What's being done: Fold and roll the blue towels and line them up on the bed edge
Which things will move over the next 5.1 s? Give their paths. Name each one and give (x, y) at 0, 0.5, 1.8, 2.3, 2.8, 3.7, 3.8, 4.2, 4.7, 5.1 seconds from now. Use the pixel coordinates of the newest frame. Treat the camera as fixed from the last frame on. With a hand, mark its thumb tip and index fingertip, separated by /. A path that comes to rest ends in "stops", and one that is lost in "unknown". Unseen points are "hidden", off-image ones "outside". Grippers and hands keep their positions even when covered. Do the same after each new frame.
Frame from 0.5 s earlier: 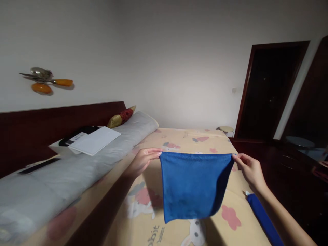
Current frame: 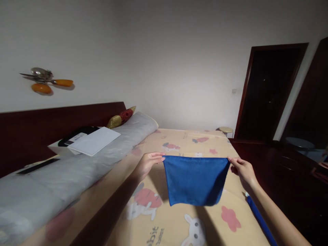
blue towel: (196, 180) (199, 184) (199, 228) (198, 223) stops
left hand: (166, 158)/(165, 155) (170, 161)/(167, 161) outside outside outside/(200, 235) outside/(199, 238) outside/(199, 239) outside/(178, 239) outside/(197, 229) outside/(197, 231)
right hand: (229, 157)/(230, 164) (230, 158)/(233, 165) outside (219, 239)/(215, 229) outside/(193, 235) outside/(195, 236) outside/(196, 237) outside/(219, 235) outside/(197, 233) outside/(198, 234)

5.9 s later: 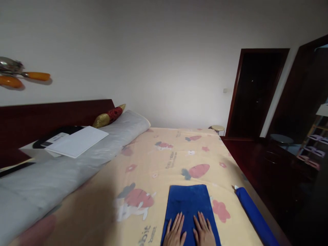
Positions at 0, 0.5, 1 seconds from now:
left hand: (183, 231)/(185, 216) (186, 218)/(189, 206) (183, 203)/(184, 193)
right hand: (193, 229)/(194, 216) (191, 219)/(190, 206) (191, 205)/(192, 194)

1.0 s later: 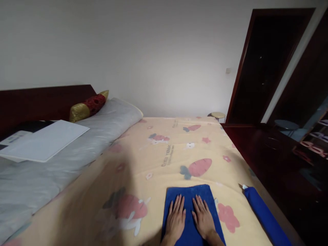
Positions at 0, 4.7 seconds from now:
blue towel: (190, 216) (193, 226)
left hand: (182, 210)/(184, 198) outside
right hand: (192, 212)/(193, 199) outside

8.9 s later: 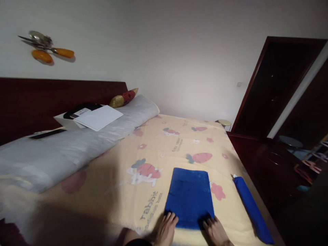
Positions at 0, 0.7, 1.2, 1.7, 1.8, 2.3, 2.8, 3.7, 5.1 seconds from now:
left hand: (167, 227)/(178, 218) (173, 218)/(177, 209) (178, 216)/(181, 211) (186, 218)/(190, 211) (185, 216)/(187, 210) (186, 217)/(189, 211) (178, 214)/(181, 208) (178, 218)/(183, 206) (166, 218)/(175, 214)
right hand: (206, 229)/(203, 224) (203, 225)/(200, 214) (205, 222)/(199, 219) (194, 221)/(190, 218) (198, 222)/(193, 217) (196, 221)/(191, 218) (200, 222)/(194, 213) (198, 224)/(195, 211) (208, 223)/(207, 224)

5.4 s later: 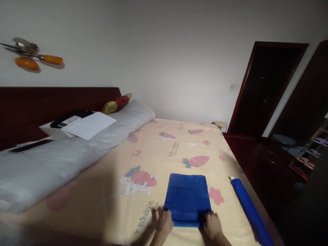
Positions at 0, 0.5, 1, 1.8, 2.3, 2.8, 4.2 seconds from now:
left hand: (166, 220)/(170, 216) (181, 225)/(187, 217) (171, 219)/(176, 212) (184, 223)/(189, 211) (181, 222)/(187, 211) (171, 219)/(173, 211) (171, 225)/(177, 215)
right hand: (207, 223)/(204, 219) (191, 225)/(186, 220) (195, 223)/(192, 215) (190, 221)/(188, 210) (190, 222)/(187, 211) (195, 218)/(194, 208) (199, 222)/(196, 213)

